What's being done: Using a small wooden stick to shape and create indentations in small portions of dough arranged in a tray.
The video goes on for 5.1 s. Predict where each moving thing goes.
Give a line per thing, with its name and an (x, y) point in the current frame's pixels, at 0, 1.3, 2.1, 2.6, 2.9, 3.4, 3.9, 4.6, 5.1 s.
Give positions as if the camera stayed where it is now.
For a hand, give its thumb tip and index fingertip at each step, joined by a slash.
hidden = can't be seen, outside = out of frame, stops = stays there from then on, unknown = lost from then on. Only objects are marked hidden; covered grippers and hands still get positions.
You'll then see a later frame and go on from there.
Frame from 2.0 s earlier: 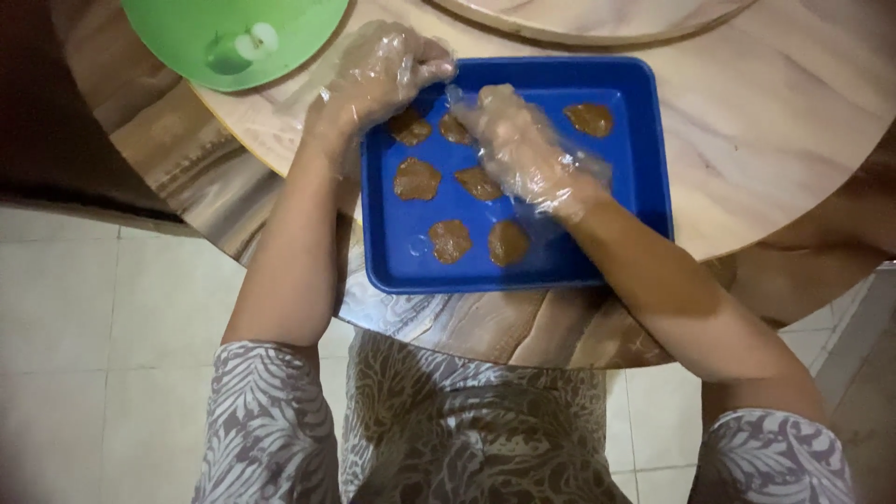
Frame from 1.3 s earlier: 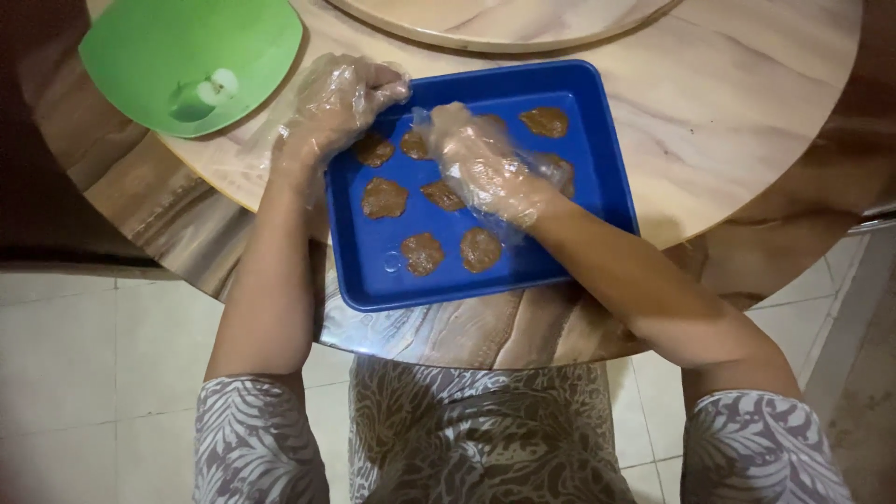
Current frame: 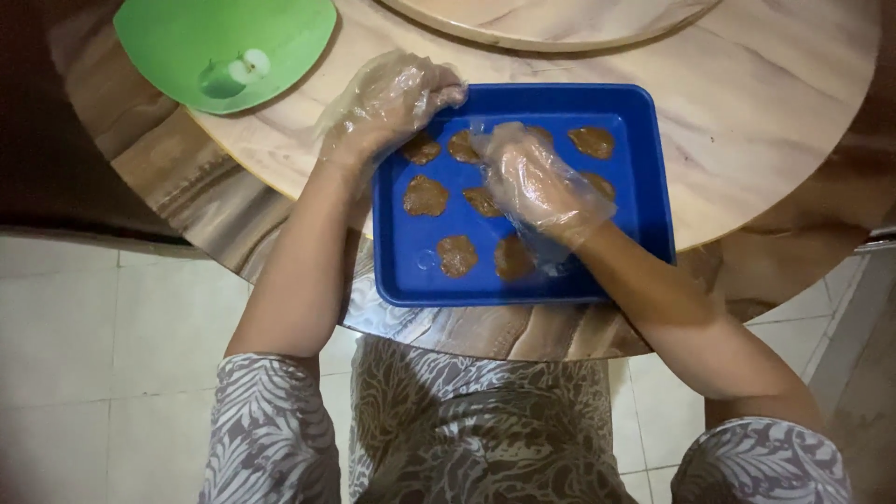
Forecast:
right hand: (498, 168)/(476, 154) (503, 153)/(490, 139) (479, 142)/(480, 161) (481, 127)/(494, 148) (482, 123)/(486, 143) (463, 110)/(475, 144) (499, 138)/(492, 161) (467, 134)/(477, 143) (465, 139)/(465, 139)

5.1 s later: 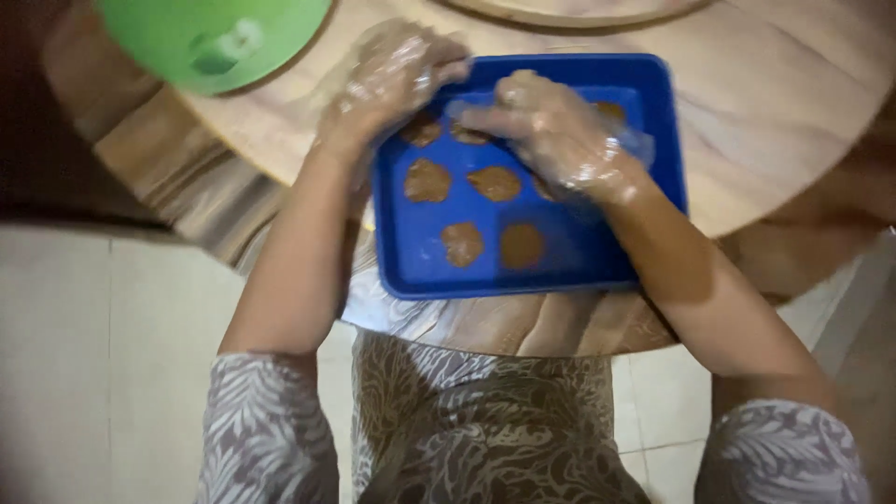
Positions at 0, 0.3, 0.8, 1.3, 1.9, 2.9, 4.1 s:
left hand: (468, 67)/(463, 59) (472, 63)/(463, 56) (462, 86)/(477, 58) stops
right hand: (477, 125)/(477, 125) (461, 119)/(505, 140) (472, 116)/(516, 136) (475, 115)/(522, 137) (472, 127)/(514, 146) (473, 125)/(532, 151) (500, 128)/(520, 140)

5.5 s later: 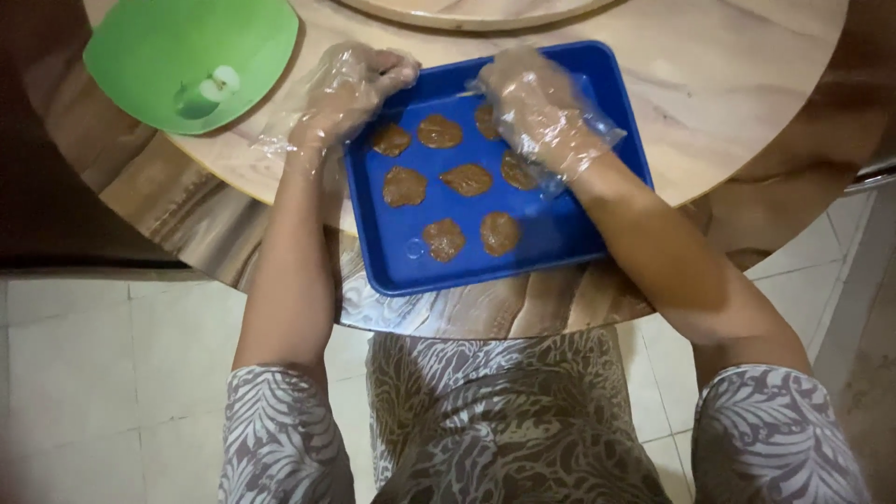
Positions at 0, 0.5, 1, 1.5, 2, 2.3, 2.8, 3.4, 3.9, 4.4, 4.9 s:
small wooden stick: (468, 94) (517, 80) (571, 65) (568, 78) (565, 90) (565, 90) (565, 90) (565, 90) (565, 90) (561, 91) (557, 92)
left hand: (416, 69)/(399, 94) (418, 83)/(400, 71) (421, 77)/(383, 98) (426, 75)/(394, 94) (429, 74)/(427, 78) (429, 75)/(426, 80) (427, 76)/(423, 77) (434, 74)/(425, 75) (433, 74)/(425, 79) (426, 76)/(420, 82) (423, 76)/(411, 99)
right hand: (490, 83)/(503, 111) (761, 92)/(729, 53) (594, 56)/(586, 59) (506, 113)/(488, 81) (421, 141)/(434, 120) (429, 167)/(426, 133) (433, 172)/(422, 138) (425, 165)/(434, 134) (420, 186)/(437, 145) (518, 68)/(499, 79) (580, 92)/(558, 78)

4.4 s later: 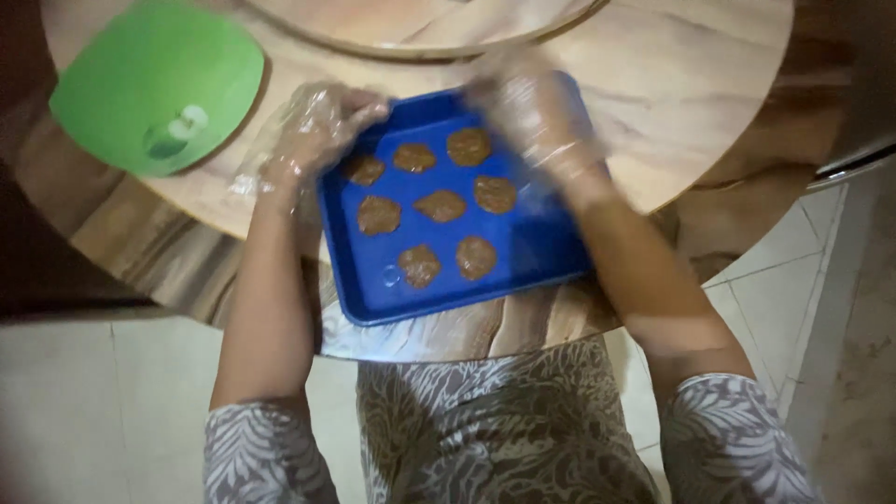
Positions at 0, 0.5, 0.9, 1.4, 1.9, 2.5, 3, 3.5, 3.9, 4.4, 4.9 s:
left hand: (390, 109)/(386, 113) (387, 108)/(378, 130) (388, 108)/(378, 124) (389, 106)/(380, 113) (391, 110)/(375, 129) (363, 98)/(356, 125) (375, 110)/(368, 126) (374, 114)/(376, 121) (373, 112)/(378, 120) (372, 110)/(378, 113) (370, 109)/(371, 115)
right hand: (478, 96)/(462, 107) (540, 115)/(519, 102) (527, 115)/(538, 117) (520, 101)/(525, 119) (432, 146)/(433, 136) (352, 161)/(370, 172) (342, 170)/(375, 177) (370, 168)/(398, 172) (383, 163)/(402, 159) (382, 171)/(383, 182) (385, 164)/(399, 176)

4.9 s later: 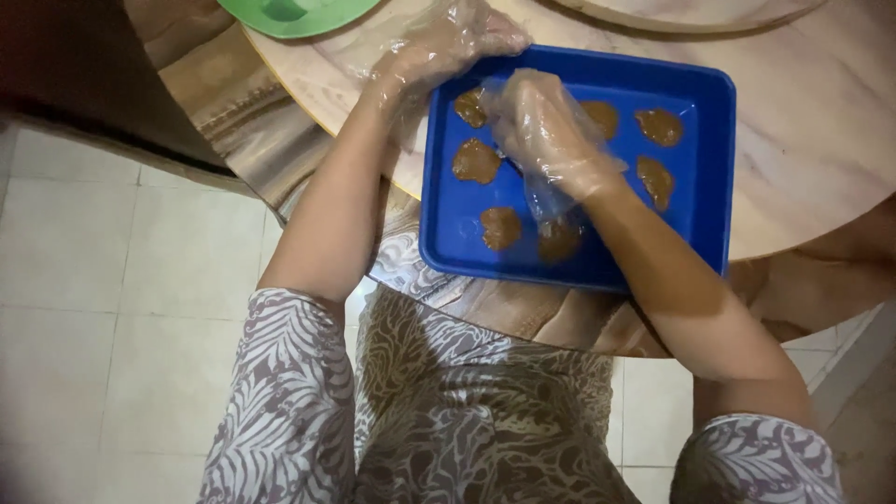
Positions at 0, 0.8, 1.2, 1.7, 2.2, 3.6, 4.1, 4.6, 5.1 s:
left hand: (529, 45)/(518, 52) (528, 50)/(505, 60) (522, 47)/(521, 50) (526, 45)/(518, 56) (527, 51)/(523, 63) (532, 65)/(531, 64) (540, 66)/(530, 60) (535, 63)/(530, 63) (539, 63)/(536, 57)
right hand: (505, 110)/(513, 127) (519, 111)/(539, 132) (461, 106)/(501, 108) (476, 108)/(508, 113) (479, 112)/(511, 105) (488, 166)/(480, 169) (491, 169)/(538, 178) (511, 171)/(527, 176) (513, 188)/(482, 185)

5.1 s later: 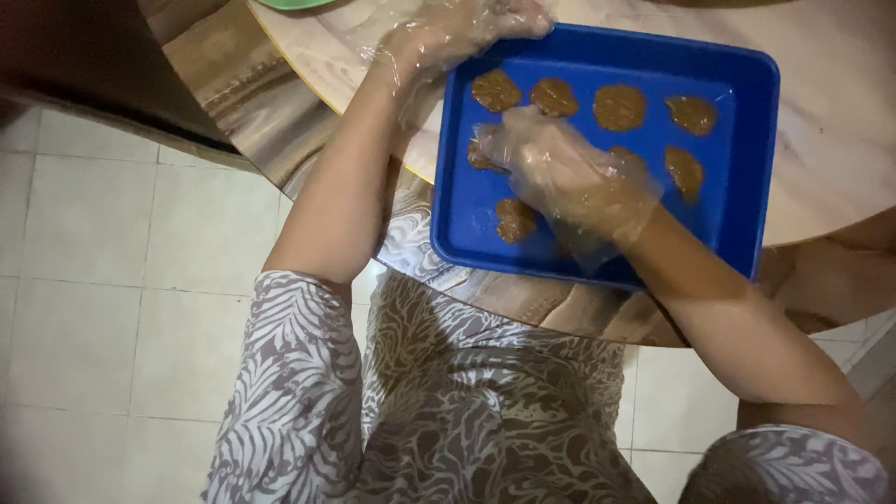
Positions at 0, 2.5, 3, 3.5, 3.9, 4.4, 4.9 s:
left hand: (550, 30)/(548, 24) (511, 37)/(511, 34) unknown
right hand: (522, 167)/(489, 164) (505, 135)/(535, 140) (510, 141)/(542, 140) (537, 148)/(511, 154) (564, 144)/(534, 133) (553, 137)/(534, 136) (533, 142)/(512, 150)

